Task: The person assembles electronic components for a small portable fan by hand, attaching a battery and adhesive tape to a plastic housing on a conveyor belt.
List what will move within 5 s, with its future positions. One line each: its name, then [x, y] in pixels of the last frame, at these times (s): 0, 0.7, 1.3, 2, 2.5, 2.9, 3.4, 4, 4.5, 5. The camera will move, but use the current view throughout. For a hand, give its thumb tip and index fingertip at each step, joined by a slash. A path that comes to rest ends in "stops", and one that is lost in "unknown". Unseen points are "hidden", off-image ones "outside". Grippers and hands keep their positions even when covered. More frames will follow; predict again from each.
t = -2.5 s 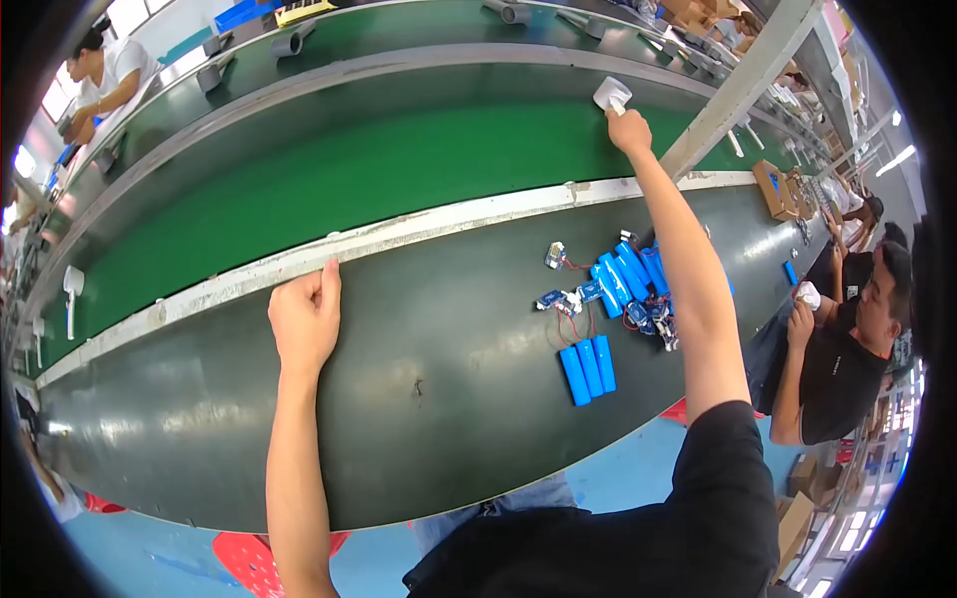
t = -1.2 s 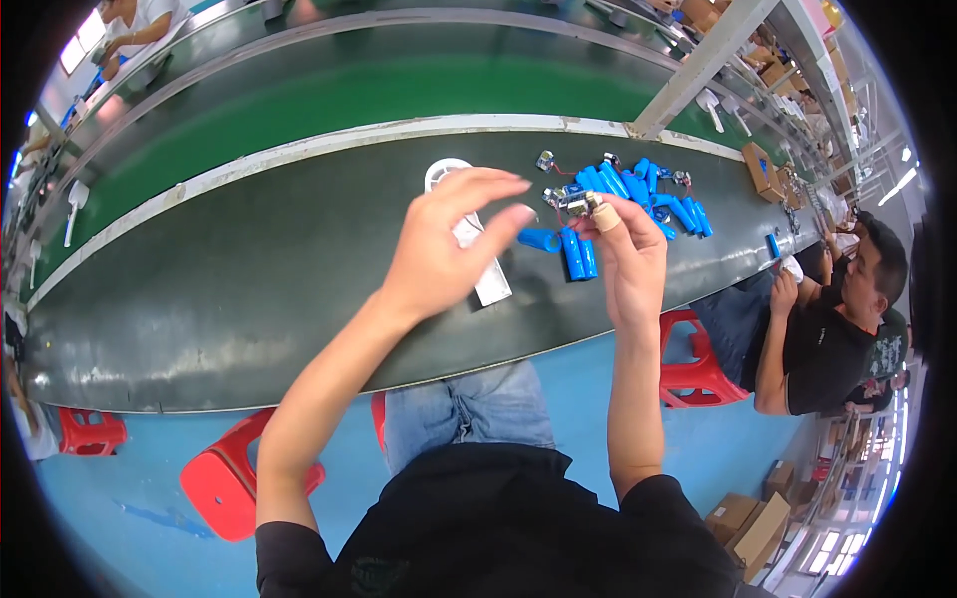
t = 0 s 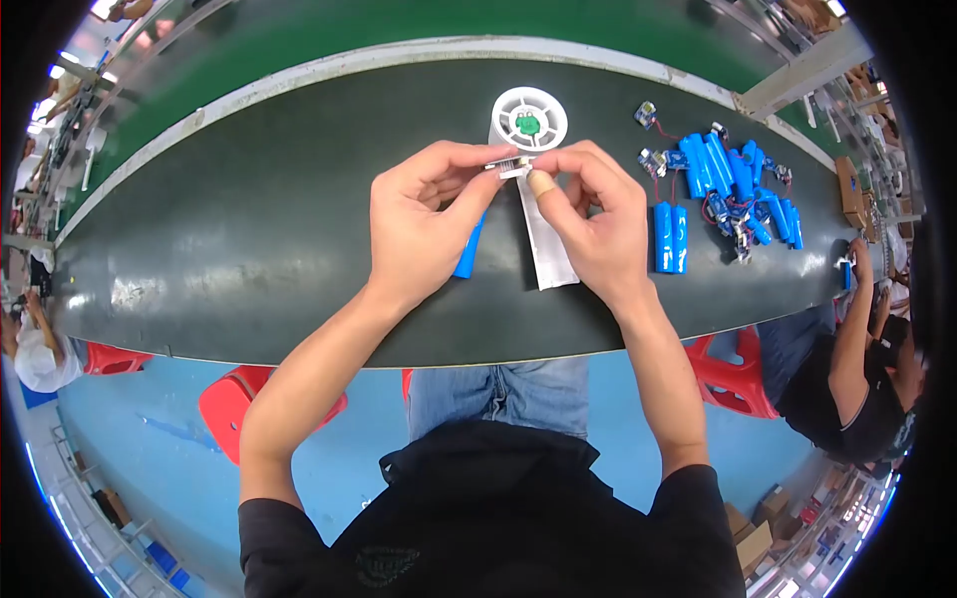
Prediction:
blue battery with wired circuit board: [470, 247] [484, 249] stops
left hand: [497, 177]/[503, 150] [500, 219]/[525, 169] [499, 222]/[526, 180] [498, 217]/[522, 178] [496, 211]/[521, 176] [491, 214]/[520, 180] [490, 222]/[521, 185] [477, 221]/[520, 192] [491, 218]/[525, 181] [487, 212]/[529, 180]
right hand: [535, 183]/[535, 169] [547, 188]/[541, 176] [546, 190]/[530, 186] [541, 190]/[546, 185] [538, 192]/[546, 182] [531, 192]/[537, 184] [537, 199]/[544, 185] [532, 200]/[536, 188] [533, 196]/[542, 186] [536, 193]/[547, 184]

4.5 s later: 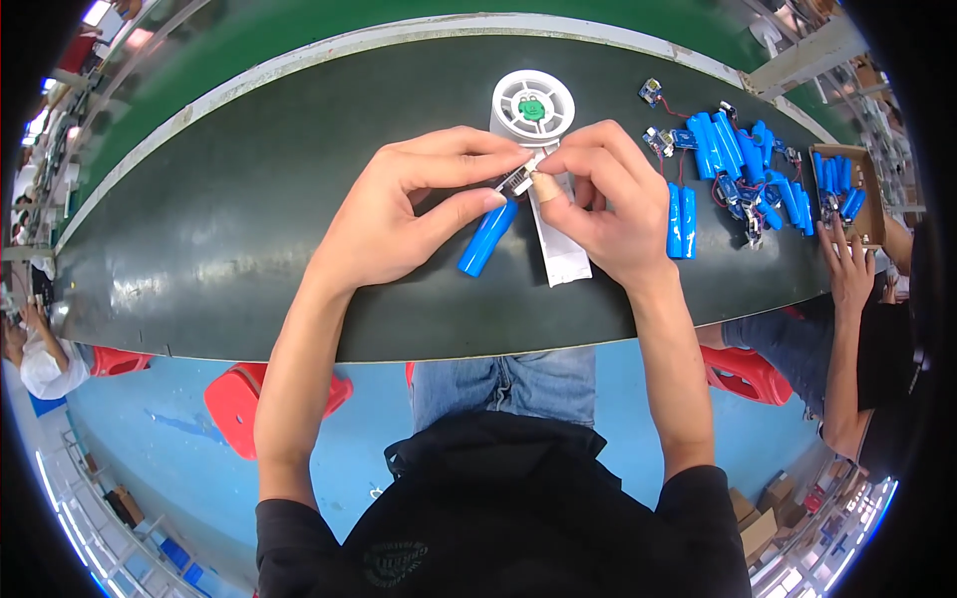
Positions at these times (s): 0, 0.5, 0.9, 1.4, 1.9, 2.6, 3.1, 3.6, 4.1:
white fan housing with green frog emblem: [546, 182] [546, 182] [546, 182] [546, 182] [546, 182] [546, 182] [525, 71] outside outside
blue battery with wired circuit board: [489, 238] [495, 235] [505, 235] [509, 236] [492, 249] [484, 249] [451, 115] outside outside
white fan housing with white cartoon emblem: hidden hidden hidden hidden [737, 5] [737, 5] [737, 5] [737, 5] outside
left hand: [493, 201]/[529, 161] [489, 195]/[533, 160] [503, 198]/[542, 159] [506, 200]/[536, 165] [495, 204]/[535, 161] [490, 194]/[532, 158] [458, 138]/[430, 59] outside outside
right hand: [537, 177]/[547, 166] [541, 174]/[553, 164] [549, 173]/[558, 162] [548, 172]/[556, 163] [569, 200]/[582, 171] [539, 188]/[545, 163] [542, 112]/[534, 117] outside [677, 8]/[689, 25]

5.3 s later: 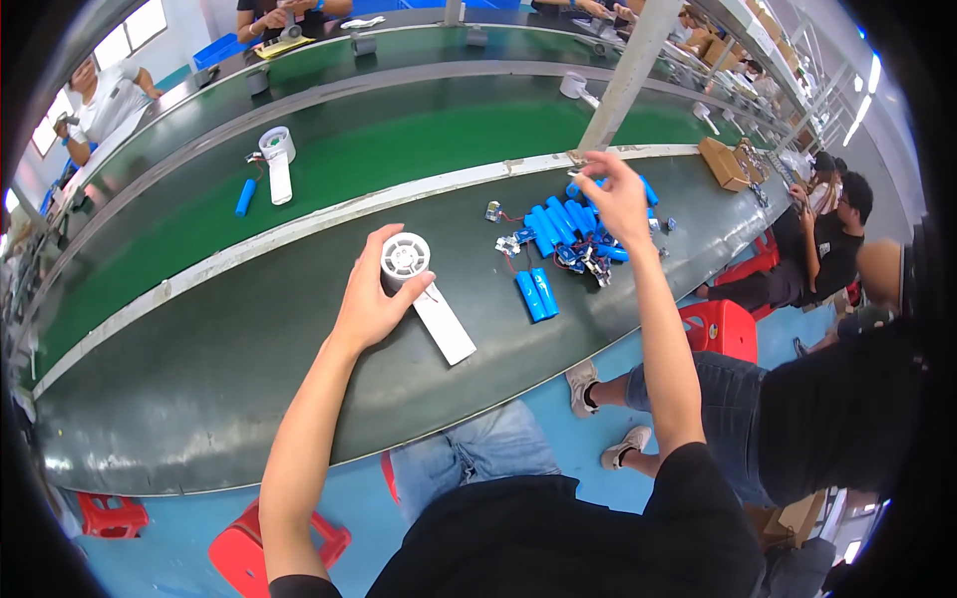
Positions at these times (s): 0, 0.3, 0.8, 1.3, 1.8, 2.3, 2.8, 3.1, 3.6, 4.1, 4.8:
blue battery with wired circuit board: [580, 188] [528, 267] [425, 374] [402, 346] stops
left hand: [425, 278]/[401, 231] [447, 258]/[431, 210] [405, 361]/[406, 329] [407, 307]/[401, 283] [407, 317]/[402, 285] [404, 323]/[410, 293] [401, 324]/[410, 295] [399, 324]/[409, 298] [401, 327]/[412, 298] [398, 332]/[414, 302] [394, 330]/[405, 295]
right hand: [577, 181]/[586, 156] [578, 202]/[586, 162] [461, 303]/[452, 281] [429, 295]/[421, 283] [425, 297]/[418, 286] [426, 299]/[425, 290] [428, 297]/[426, 289] [429, 301]/[425, 290] [428, 302]/[426, 293] [429, 305]/[425, 294] [465, 315]/[463, 292]

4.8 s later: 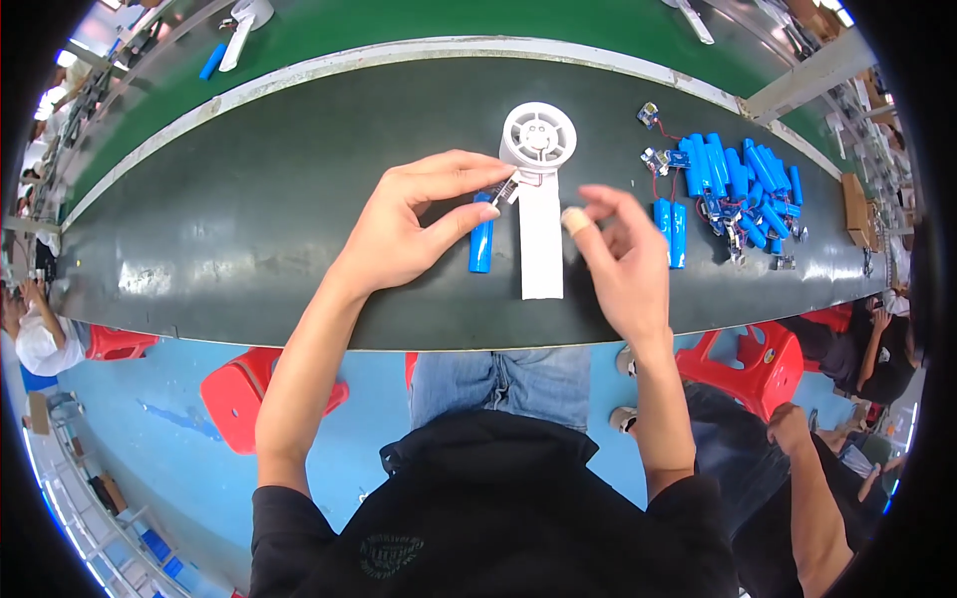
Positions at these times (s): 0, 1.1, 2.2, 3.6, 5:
blue battery with wired circuit board: [481, 233] outside [356, 16] stops
white fan housing with green frog emblem: [692, 18] outside [557, 179] [591, 166] [591, 166]
blue battery with wired circuit board: hidden hidden [692, 166] [542, 266] [546, 236]
left hand: [480, 213]/[512, 173] [393, 8]/outside [563, 156]/[551, 72] [561, 193]/[548, 177] [561, 154]/[563, 149]
right hand: [574, 224]/[581, 196] outside [681, 175]/[680, 154] [596, 183]/[586, 160] [579, 159]/[579, 143]

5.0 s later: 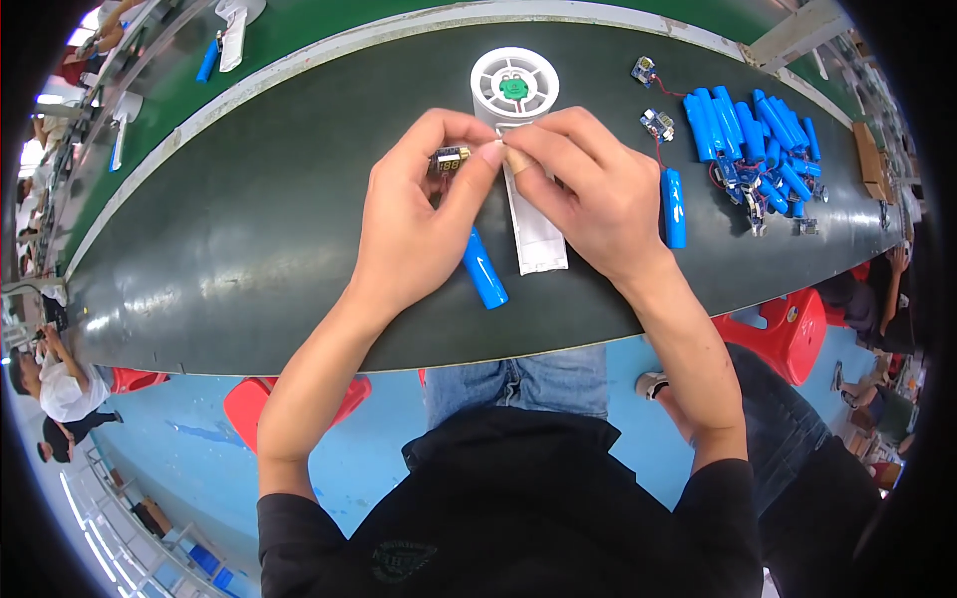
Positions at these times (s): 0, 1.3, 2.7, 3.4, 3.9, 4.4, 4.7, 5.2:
white fan housing with green frog emblem: [526, 167] [526, 167] [526, 167] [526, 167] [526, 167] [526, 167] [526, 167] [574, 162]
blue battery with wired circuit board: [483, 271] [502, 233] [516, 229] [523, 229] stops
left hand: [490, 158]/[494, 149] [479, 192]/[497, 133] [494, 213]/[520, 171] [494, 218]/[523, 172] [490, 215]/[520, 176] [487, 200]/[517, 158] [489, 193]/[516, 145] [522, 223]/[507, 144]
right hand: [520, 157]/[513, 139] [534, 162]/[526, 150] [539, 175]/[538, 162] [550, 180]/[549, 163] [542, 179]/[542, 165] [546, 170]/[547, 147] [578, 209]/[583, 185] [596, 226]/[591, 197]

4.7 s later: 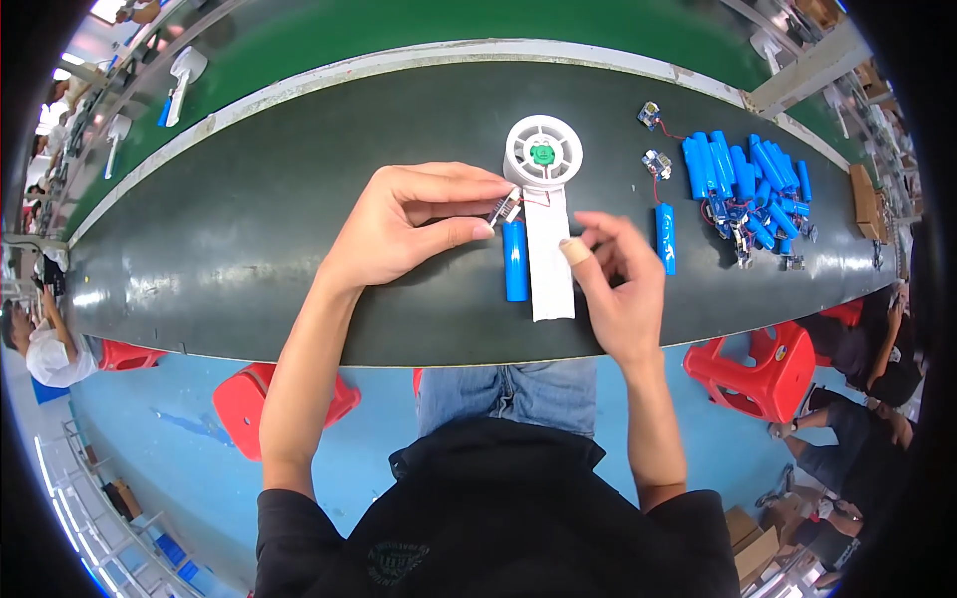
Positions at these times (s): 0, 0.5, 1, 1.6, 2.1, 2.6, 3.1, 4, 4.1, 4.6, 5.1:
white fan housing with green frog emblem: [546, 217] [566, 213] outside outside stops
blue battery with wired circuit board: [516, 262] [513, 261] outside outside [351, 9] stops
white fan housing with green frog emblem: [769, 49] [769, 49] [769, 49] [753, 28] outside [591, 178] [589, 221] [609, 233] stops
blue battery with wired circuit board: [694, 167] [694, 167] [694, 167] [694, 167] [694, 167] [694, 167] [694, 167] [562, 269] [557, 270] [537, 273] [536, 279]
left hand: [480, 234]/[509, 187] [512, 261]/[501, 181] outside outside/[366, 3] outside [571, 164]/[553, 90] [577, 203]/[592, 131] [602, 216]/[620, 150] [573, 246]/[591, 189] [572, 220]/[589, 198] [546, 217]/[572, 203]
right hand: [568, 249]/[574, 224] [584, 267]/[582, 236] outside [734, 43]/[755, 49] [728, 5]/[716, 9] [582, 275]/[591, 223] [659, 117]/[675, 85] [658, 240]/[677, 179] [639, 245]/[640, 214] [591, 227]/[586, 209] [586, 219]/[592, 204]

